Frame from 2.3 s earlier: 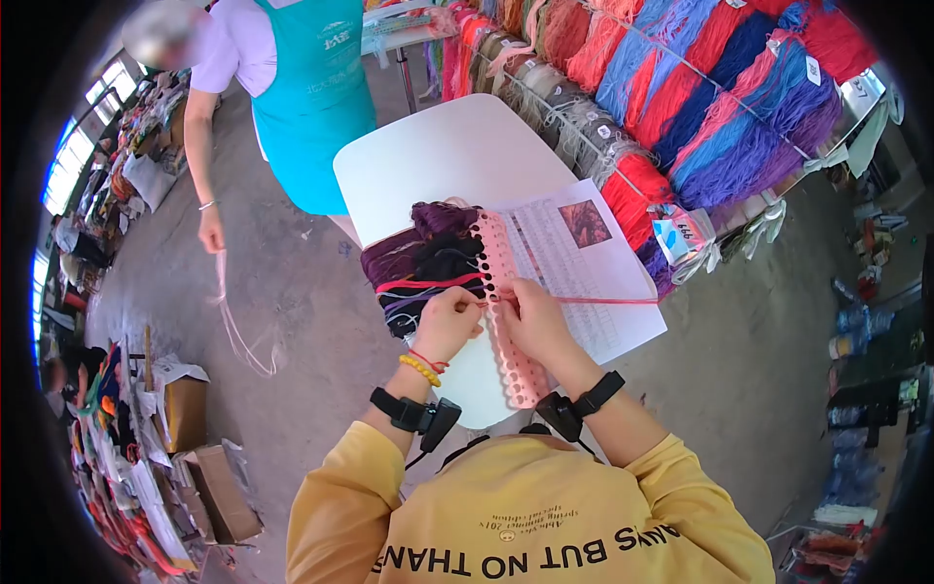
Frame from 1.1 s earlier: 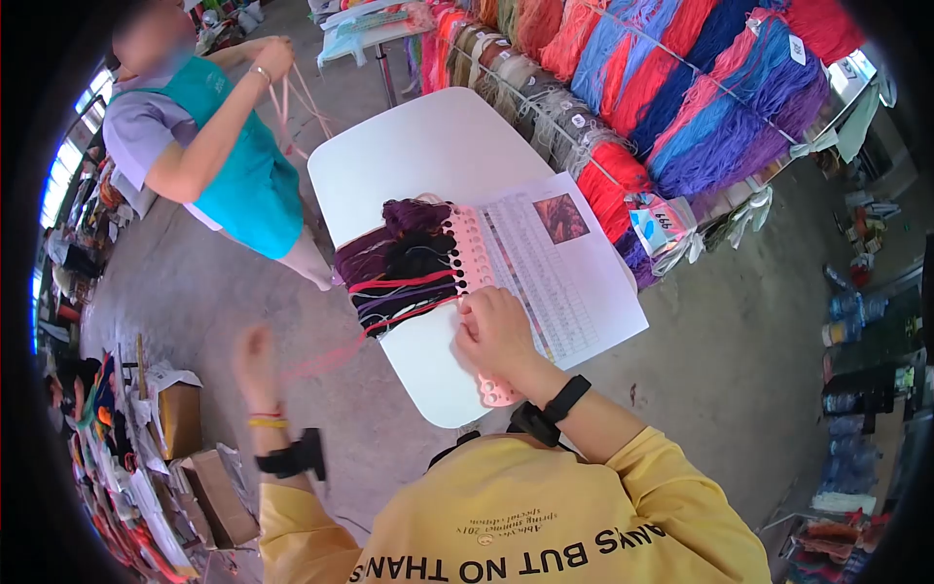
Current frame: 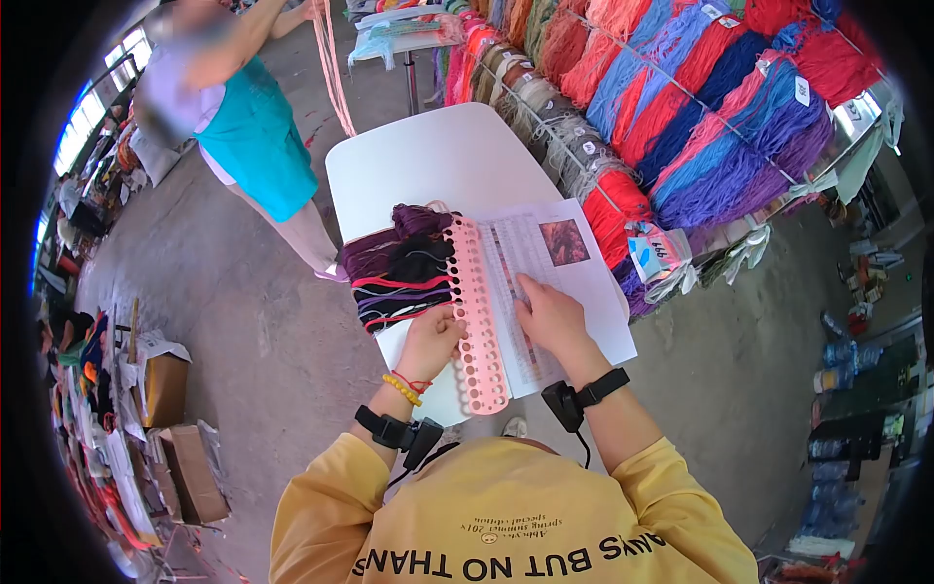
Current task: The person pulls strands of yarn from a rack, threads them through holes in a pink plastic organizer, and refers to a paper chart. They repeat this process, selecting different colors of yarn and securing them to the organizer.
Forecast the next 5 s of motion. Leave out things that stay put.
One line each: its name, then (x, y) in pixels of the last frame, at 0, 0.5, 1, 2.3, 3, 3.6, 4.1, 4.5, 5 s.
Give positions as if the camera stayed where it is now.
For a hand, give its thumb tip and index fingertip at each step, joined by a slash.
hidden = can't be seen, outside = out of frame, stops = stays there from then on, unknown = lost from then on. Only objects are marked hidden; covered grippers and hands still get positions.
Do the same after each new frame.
pink plastic yarn organizer: (474, 315) (476, 315) (476, 314) (472, 297) (474, 291) (473, 291) (473, 311) (477, 318) (478, 317)
thin coral yarn strand: hidden hidden hidden hidden (635, 18) (630, 10) (565, 68) (673, 391) (572, 309)
right hand: (522, 304)/(525, 277) (521, 303)/(528, 275) (631, 44)/(631, 45) (683, 31)/(682, 17) outside outside (479, 142)/(485, 146) (698, 434)/(702, 437) (497, 309)/(498, 300)

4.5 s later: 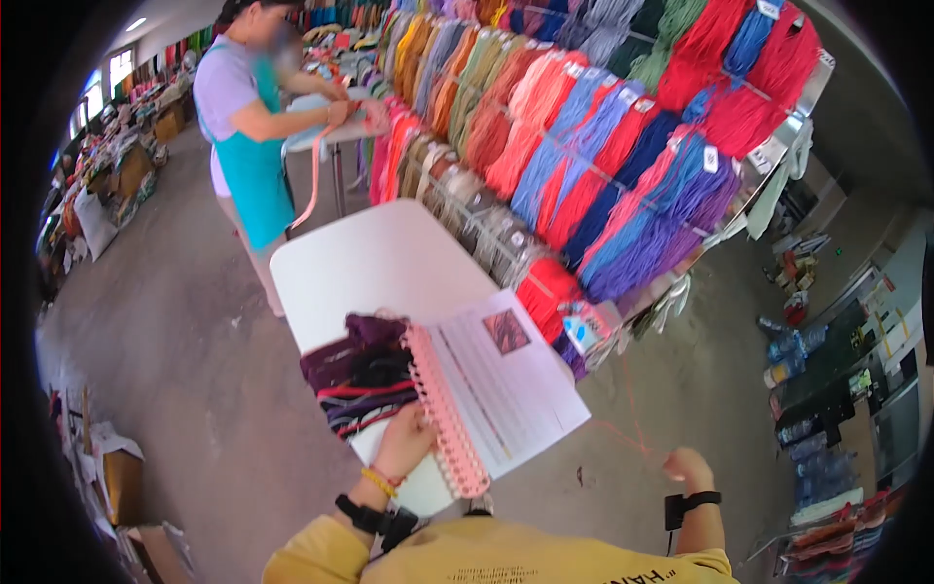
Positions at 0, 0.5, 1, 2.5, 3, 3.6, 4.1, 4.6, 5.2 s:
pink plastic yarn organizer: (442, 412) (444, 411) (445, 415) (442, 416) (444, 408) (446, 409) (450, 413) (302, 340) (298, 237)
printed paper chart: (501, 383) (501, 383) (501, 383) (501, 383) (501, 383) (501, 383) (509, 378) (502, 381) (443, 382)
thin coral yarn strand: (628, 435) (526, 391) (518, 393) (513, 393) (354, 419) (378, 426) (382, 424) hidden hidden
left hand: (435, 428)/(434, 413) (426, 419)/(432, 410) (430, 418)/(435, 412) (421, 424)/(428, 427) (255, 413)/(261, 428) (442, 429)/(442, 430) (442, 425)/(439, 421) (281, 350)/(287, 338) (273, 237)/(286, 233)
right hand: (660, 464)/(665, 466) (459, 402)/(458, 394) (442, 412)/(441, 406) (448, 424)/(451, 416) (442, 437)/(444, 415) (442, 436)/(451, 415) (500, 408)/(500, 380) (487, 402)/(496, 374) (413, 385)/(435, 370)

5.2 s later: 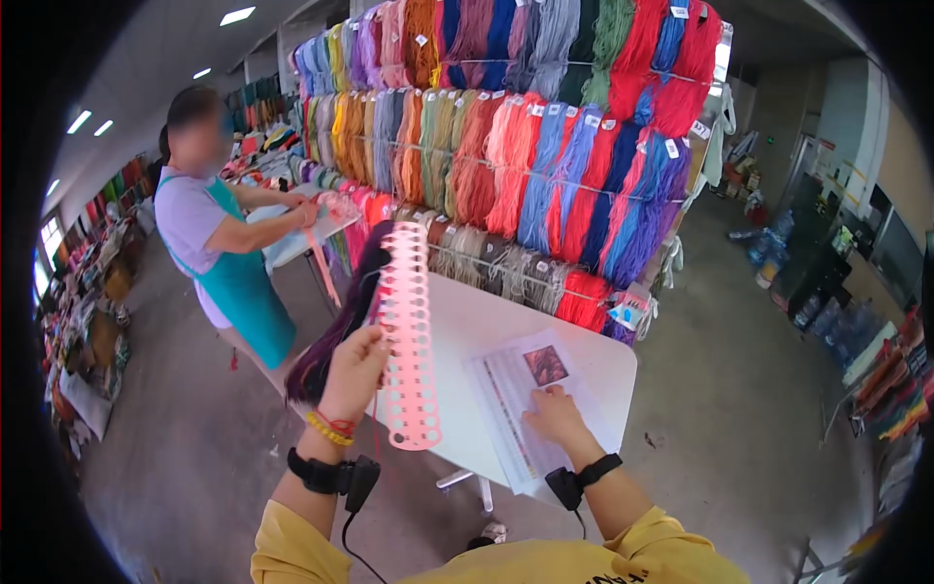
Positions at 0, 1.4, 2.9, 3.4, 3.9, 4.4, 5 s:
pink plastic yarn organizer: (410, 336) (489, 393) (483, 384) (472, 400) (479, 391) stops
coral pink yarn strand: hidden (559, 164) (559, 146) (511, 264) (556, 359) (593, 443) (590, 446)
left hand: (386, 345)/(394, 338) (474, 406)/(470, 406) (469, 402)/(470, 397) (465, 396)/(460, 401) (467, 394)/(470, 396) stops
right hand: (530, 416)/(537, 397) (513, 118)/(520, 120) (510, 96)/(513, 95) (391, 248)/(390, 250) (738, 547)/(744, 542) (484, 387)/(488, 387) (471, 389)/(478, 392)

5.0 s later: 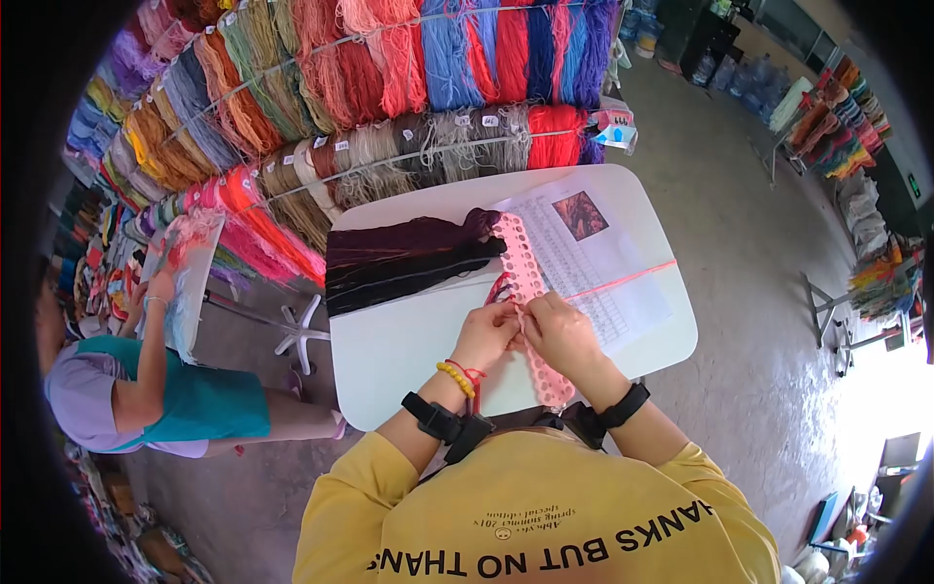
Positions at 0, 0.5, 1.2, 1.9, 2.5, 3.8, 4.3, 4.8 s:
pink plastic yarn organizer: (533, 310) (528, 308) (526, 304) (523, 308) (490, 310) (438, 307) (431, 305) (431, 302)
printed paper chart: (591, 260) (591, 260) (591, 260) (591, 260) (577, 278) (488, 296) stops
coral pink yarn strand: (620, 280) (616, 289) (542, 307) (415, 331) (367, 335) stops
left hand: (517, 321)/(521, 312) (488, 317)/(494, 319) (379, 299)/(380, 317) (516, 345)/(517, 343) (476, 340)/(477, 337) (426, 344)/(426, 341) (421, 344)/(423, 340) (418, 343)/(418, 335)
right hand: (528, 318)/(535, 316) (533, 325)/(533, 317) (520, 346)/(518, 318) (528, 344)/(526, 316) (555, 330)/(561, 290) (370, 48)/(375, 52) outside outside

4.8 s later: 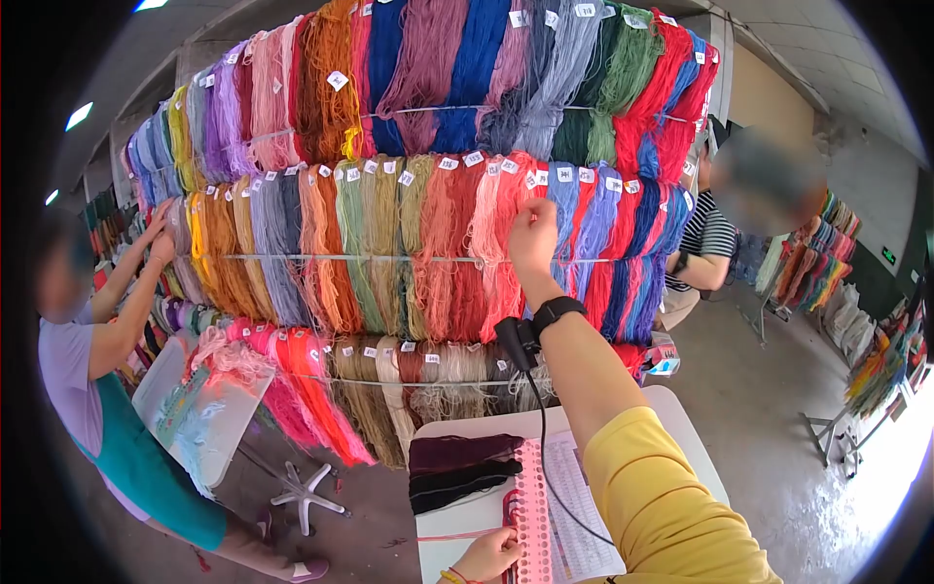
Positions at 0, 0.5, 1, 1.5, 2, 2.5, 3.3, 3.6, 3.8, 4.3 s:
pink plastic yarn organizer: (534, 515) (534, 516) (534, 516) (533, 515) (534, 519) (534, 519) (535, 520) (547, 523) (574, 524) (644, 513)
salmon pink yarn strand: (520, 241) (522, 243) (530, 244) (531, 244) (526, 250) (543, 223) (646, 324) (640, 394) (656, 420) outside
left hand: (523, 548)/(520, 541) (523, 548)/(519, 541) (523, 549)/(521, 542) (523, 547)/(518, 542) (523, 548)/(517, 543) (525, 548)/(519, 544) (525, 544)/(529, 540) (536, 543)/(535, 537) (565, 542)/(563, 534) (627, 525)/(625, 520)
right hand: (523, 209)/(529, 200) (526, 214)/(530, 215) (540, 216)/(536, 218) (538, 214)/(535, 216) (532, 248)/(534, 250) (547, 217)/(546, 215) (707, 397)/(702, 402) (665, 451)/(662, 453) (705, 484)/(704, 482) unknown

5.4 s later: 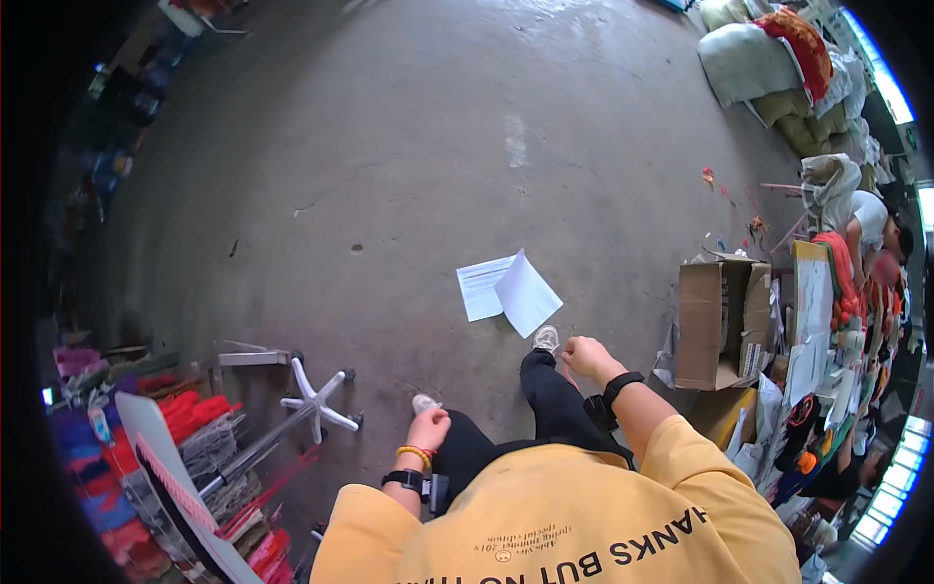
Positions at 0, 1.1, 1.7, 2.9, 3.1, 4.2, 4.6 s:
pink plastic yarn organizer: (175, 489) (175, 489) (175, 489) (165, 506) (170, 504) (166, 498) (167, 496)
printed paper chart: (509, 291) (440, 292) (267, 406) (166, 450) (167, 447) (143, 479) (143, 479)
salmon pink yarn strand: (569, 334) hidden (184, 416) hidden hidden (139, 458) (140, 460)
left hand: (445, 418)/(443, 415) (465, 365)/(456, 360) (220, 415)/(199, 394) (175, 519)/(180, 519) (180, 517)/(186, 517) (174, 509)/(173, 501) (177, 505)/(175, 497)
right hand: (563, 355)/(569, 354) (461, 300)/(462, 298) (193, 420)/(189, 413) (122, 429)/(120, 425) (122, 421)/(122, 421) (166, 500)/(167, 496) (169, 505)/(167, 501)

